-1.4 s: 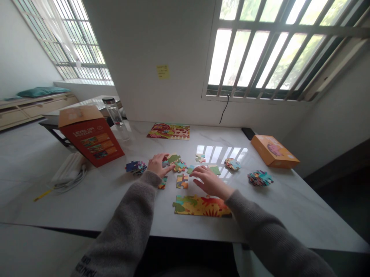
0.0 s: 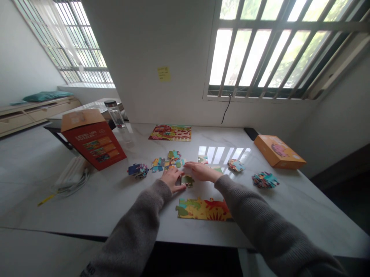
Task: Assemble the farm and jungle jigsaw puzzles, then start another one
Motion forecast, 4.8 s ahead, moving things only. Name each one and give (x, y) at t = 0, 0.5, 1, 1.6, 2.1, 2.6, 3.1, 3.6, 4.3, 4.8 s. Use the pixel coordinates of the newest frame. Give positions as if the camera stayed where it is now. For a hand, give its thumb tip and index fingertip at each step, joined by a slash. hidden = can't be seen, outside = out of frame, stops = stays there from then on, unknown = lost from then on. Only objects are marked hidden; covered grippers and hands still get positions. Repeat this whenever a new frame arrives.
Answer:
green and cream puzzle piece: (188, 181) (189, 174) stops
cream puzzle piece with teal and red marks: (203, 159) (203, 159) (203, 159) (203, 159) (203, 160) (197, 165) (197, 175) stops
left hand: (184, 187)/(183, 175) (188, 178)/(187, 169) (187, 173)/(187, 166) (183, 176)/(185, 171) (185, 177)/(187, 172) (183, 176)/(186, 172) (184, 176)/(186, 173) (185, 176)/(188, 175) (186, 179)/(192, 175) (173, 164)/(174, 161)
right hand: (194, 169)/(184, 167) (214, 168)/(206, 167) (214, 170)/(207, 170) (213, 172)/(207, 170) (206, 163)/(203, 159) (203, 170)/(196, 161) (201, 179)/(196, 177) (200, 178)/(194, 177) (214, 170)/(207, 170) (212, 172)/(206, 170)

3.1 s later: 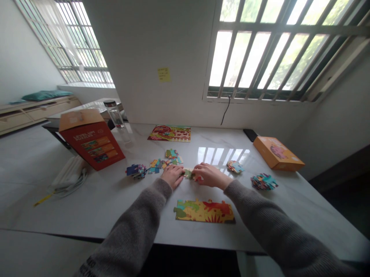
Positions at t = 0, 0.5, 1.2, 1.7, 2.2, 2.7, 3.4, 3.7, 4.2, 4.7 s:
teal and green edge puzzle piece: (177, 160) (177, 160) (177, 160) (177, 160) (177, 160) (180, 160) (198, 166) (207, 173) (211, 178) (206, 172)
left hand: (182, 177)/(185, 174) (183, 177)/(187, 176) (184, 180)/(190, 176) (171, 165)/(172, 162) (172, 163)/(174, 163) (177, 165)/(175, 162) (189, 172)/(187, 165) (200, 179)/(199, 172) (196, 177)/(200, 172) (196, 172)/(197, 168)
right hand: (200, 180)/(195, 178) (198, 179)/(193, 178) (213, 172)/(206, 171) (211, 173)/(204, 171) (212, 172)/(205, 168) (212, 171)/(205, 167) (207, 170)/(204, 162) (206, 171)/(203, 165) (208, 172)/(204, 172) (207, 171)/(206, 165)

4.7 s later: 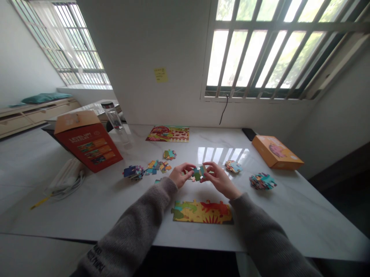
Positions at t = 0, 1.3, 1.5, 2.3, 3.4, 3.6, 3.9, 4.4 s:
teal and green edge puzzle piece: (198, 173) (197, 172) (195, 171) (204, 176) stops
left hand: (194, 172)/(195, 168) (196, 173)/(192, 175) (195, 170)/(190, 173) (192, 181)/(194, 180) (203, 181)/(204, 174) (202, 179)/(203, 173) (203, 178)/(207, 174) (204, 177)/(207, 175)
right hand: (204, 171)/(203, 165) (209, 168)/(206, 163) (202, 177)/(200, 166) (212, 176)/(207, 171) (216, 178)/(211, 178) (216, 179)/(210, 179) stops

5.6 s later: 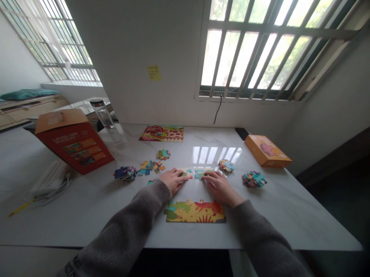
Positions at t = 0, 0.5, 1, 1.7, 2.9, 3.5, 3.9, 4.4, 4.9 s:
green and cream puzzle piece: (182, 172) (177, 173) (173, 173) stops
turquoise and dark green puzzle piece: (164, 155) (164, 155) (164, 155) (164, 155) (165, 156) (169, 155) (174, 156) (190, 170) (193, 178)
left hand: (182, 184)/(189, 179) (182, 178)/(184, 178) (168, 169)/(171, 168) (161, 160)/(164, 154) (165, 161)/(164, 155) (169, 161)/(171, 156) (174, 162)/(172, 157) (190, 177)/(186, 172) (192, 187)/(194, 166)
right hand: (209, 182)/(201, 179) (208, 183)/(201, 179) (208, 183)/(201, 179) (208, 183)/(201, 179) (208, 182)/(202, 179) (208, 183)/(202, 179) (208, 183)/(202, 179) (204, 175)/(200, 170) (197, 173)/(195, 172)

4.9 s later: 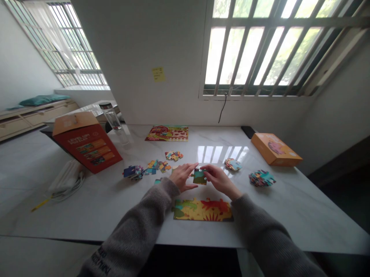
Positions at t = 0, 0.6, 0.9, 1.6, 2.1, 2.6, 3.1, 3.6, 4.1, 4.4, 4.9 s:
turquoise and dark green puzzle piece: (199, 177) (176, 196) (168, 205) (175, 209) (177, 211) stops
teal corner puzzle piece with orange plant: (158, 182) (158, 182) (158, 182) (158, 182) (158, 182) (158, 182) (157, 198) (159, 210) stops
assembled yellow jungle puzzle strip: (203, 211) (203, 211) (203, 211) (207, 211) (211, 212) stops
left hand: (198, 185)/(199, 165) (175, 204)/(175, 187) (164, 215)/(171, 202) (165, 219)/(175, 214) (177, 225)/(185, 220) (158, 203)/(164, 191) (154, 204)/(159, 193) (155, 216)/(164, 210) (159, 217)/(168, 215) (161, 222)/(169, 215) (160, 227)/(166, 219)
right hand: (203, 172)/(201, 170) (207, 178)/(201, 175) (208, 181)/(202, 177) (221, 227)/(212, 218) (229, 227)/(222, 218) (228, 226)/(223, 215) (228, 224)/(225, 213) (227, 226)/(223, 217) (227, 227)/(220, 217) stops

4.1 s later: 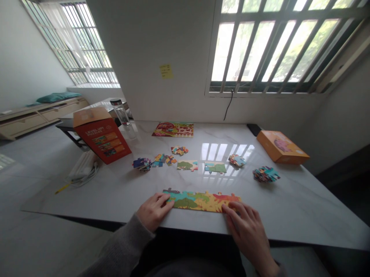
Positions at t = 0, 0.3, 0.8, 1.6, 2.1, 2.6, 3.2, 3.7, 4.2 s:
red, yellow and purple puzzle piece: (182, 151) (182, 151) (182, 151) (182, 151) (185, 151) (207, 180) (218, 177) (213, 179) (213, 181)
left hand: (166, 204)/(174, 203) (167, 209)/(175, 203) (167, 213)/(173, 207) (181, 154)/(179, 150) (185, 157)/(184, 149) (196, 185)/(209, 178) (210, 189)/(212, 171) (211, 190)/(208, 174) (211, 189)/(208, 174)
right hand: (230, 217)/(223, 207) (230, 217)/(223, 207) (231, 217)/(223, 208) (234, 213)/(230, 204) (236, 214)/(231, 204) (222, 182)/(220, 176) (221, 177)/(219, 172) (219, 180)/(215, 174) (220, 187)/(215, 178)

